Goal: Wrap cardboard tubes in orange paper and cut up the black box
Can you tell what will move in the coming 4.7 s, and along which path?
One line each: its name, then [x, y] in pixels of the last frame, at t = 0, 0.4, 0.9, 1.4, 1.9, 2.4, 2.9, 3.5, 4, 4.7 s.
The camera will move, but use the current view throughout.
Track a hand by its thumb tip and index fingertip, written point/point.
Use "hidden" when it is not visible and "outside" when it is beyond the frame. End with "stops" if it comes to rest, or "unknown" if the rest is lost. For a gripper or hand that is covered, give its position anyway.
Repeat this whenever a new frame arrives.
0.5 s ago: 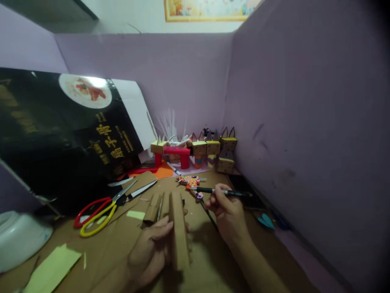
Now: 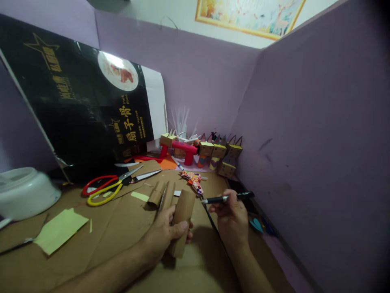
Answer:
black pen: [227, 198] [221, 209] [220, 203] [218, 200] [221, 201] [211, 204] [208, 206] [213, 211] [208, 214] [210, 215]
cardboard tube with white lining: [182, 221] [180, 219] [185, 221] [196, 211] [200, 208] [195, 203] [194, 197] stops
short cardboard tube: [156, 195] [156, 195] [156, 195] [158, 192] [185, 213] [182, 205] [183, 201] [182, 208] [185, 215] [190, 217]
left hand: [194, 223]/[190, 217] [190, 216]/[185, 213] [194, 223]/[190, 213] [164, 185]/[158, 182] [187, 207]/[184, 197] [187, 203]/[185, 197] [188, 199]/[185, 194] [186, 215]/[188, 200] [189, 222]/[188, 220] [193, 216]/[189, 194]
right hand: [230, 192]/[224, 195] [212, 204]/[207, 206] [208, 196]/[209, 191] [200, 200]/[210, 193] [206, 193]/[213, 192] [195, 206]/[203, 193] [195, 201]/[202, 196] [196, 209]/[205, 202] [190, 221]/[203, 204] [194, 212]/[201, 206]

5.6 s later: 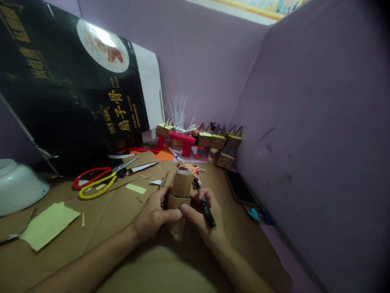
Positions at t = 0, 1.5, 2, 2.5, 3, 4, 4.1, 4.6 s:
black pen: [206, 208] [229, 209] [220, 210] [224, 208] [232, 209] [228, 208] [221, 210] [235, 199]
right hand: [184, 206]/[200, 202] [208, 203]/[206, 205] [198, 202]/[197, 206] [200, 198]/[200, 204] [209, 198]/[209, 205] [206, 198]/[205, 204] [199, 201]/[198, 206] [213, 190]/[213, 197]

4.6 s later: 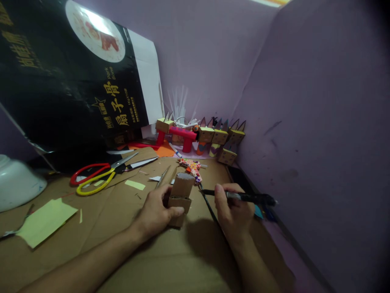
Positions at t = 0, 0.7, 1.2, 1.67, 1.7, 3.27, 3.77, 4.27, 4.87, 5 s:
black pen: [238, 196] [204, 176] stops
cardboard tube with white lining: [182, 189] [177, 184] [180, 185] [197, 184] [196, 184] hidden [200, 190] [203, 188] [233, 175] [234, 175]
short cardboard tube: [178, 212] [171, 213] [174, 218] [153, 195] [148, 193] [118, 184] stops
red and yellow scissors: [102, 175] [102, 175] [102, 175] [102, 175] [102, 175] [110, 170] [119, 173] [132, 178] [167, 211] [171, 213]
left hand: [184, 209]/[183, 191] [180, 211]/[178, 185] [180, 212]/[186, 188] [161, 178]/[165, 177] [157, 176]/[160, 174] [101, 174]/[102, 170] unknown
right hand: [214, 187]/[214, 194] [208, 180]/[197, 167] [188, 197]/[175, 182] [201, 182]/[193, 178] [202, 180]/[192, 178] unknown

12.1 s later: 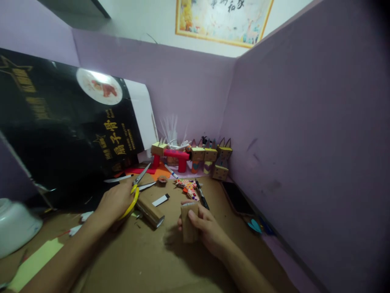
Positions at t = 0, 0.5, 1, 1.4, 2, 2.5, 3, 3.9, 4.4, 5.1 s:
cardboard tube with white lining: [190, 222] [187, 217] [183, 218] [180, 223] [179, 222] [182, 217] [178, 217] [177, 212] [179, 213] [181, 218]
red and yellow scissors: [132, 193] [114, 192] [108, 199] stops
left hand: [139, 190]/[135, 185] [117, 192]/[114, 189] [140, 192]/[141, 187] [172, 230]/[178, 236] [174, 230]/[175, 236] [176, 230]/[180, 213] [164, 226]/[176, 212] [171, 206]/[161, 206] [177, 218]/[168, 203] [178, 216]/[181, 207]
right hand: [191, 208]/[184, 205] [194, 216]/[183, 200] [184, 224]/[179, 207] [182, 228]/[174, 213] [179, 231]/[169, 222] [183, 225]/[178, 209] [185, 225]/[187, 215] [187, 217]/[185, 212] [189, 213]/[197, 226] [183, 240]/[183, 199]

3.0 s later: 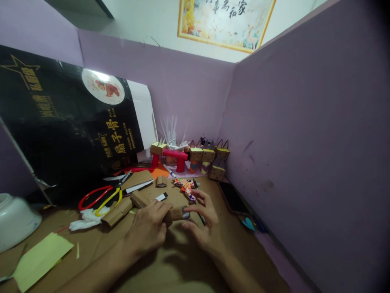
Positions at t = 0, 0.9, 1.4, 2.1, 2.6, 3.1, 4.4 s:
cardboard tube with white lining: [176, 214] [175, 210] [177, 211] [179, 215] [182, 216] [193, 209] [187, 220]
short cardboard tube: [117, 212] [117, 212] [117, 212] [117, 212] [117, 212] [117, 212] [174, 219]
left hand: [162, 223]/[173, 210] [170, 203]/[160, 204] [175, 215]/[167, 201] [176, 212]/[179, 205] [175, 212]/[174, 203] [125, 172]/[123, 172] [176, 231]/[182, 218]
right hand: [183, 222]/[185, 212] [184, 215]/[183, 209] [187, 211]/[194, 223] [181, 235]/[181, 197] [176, 227]/[176, 208] [190, 202]/[187, 197] [183, 234]/[180, 211]

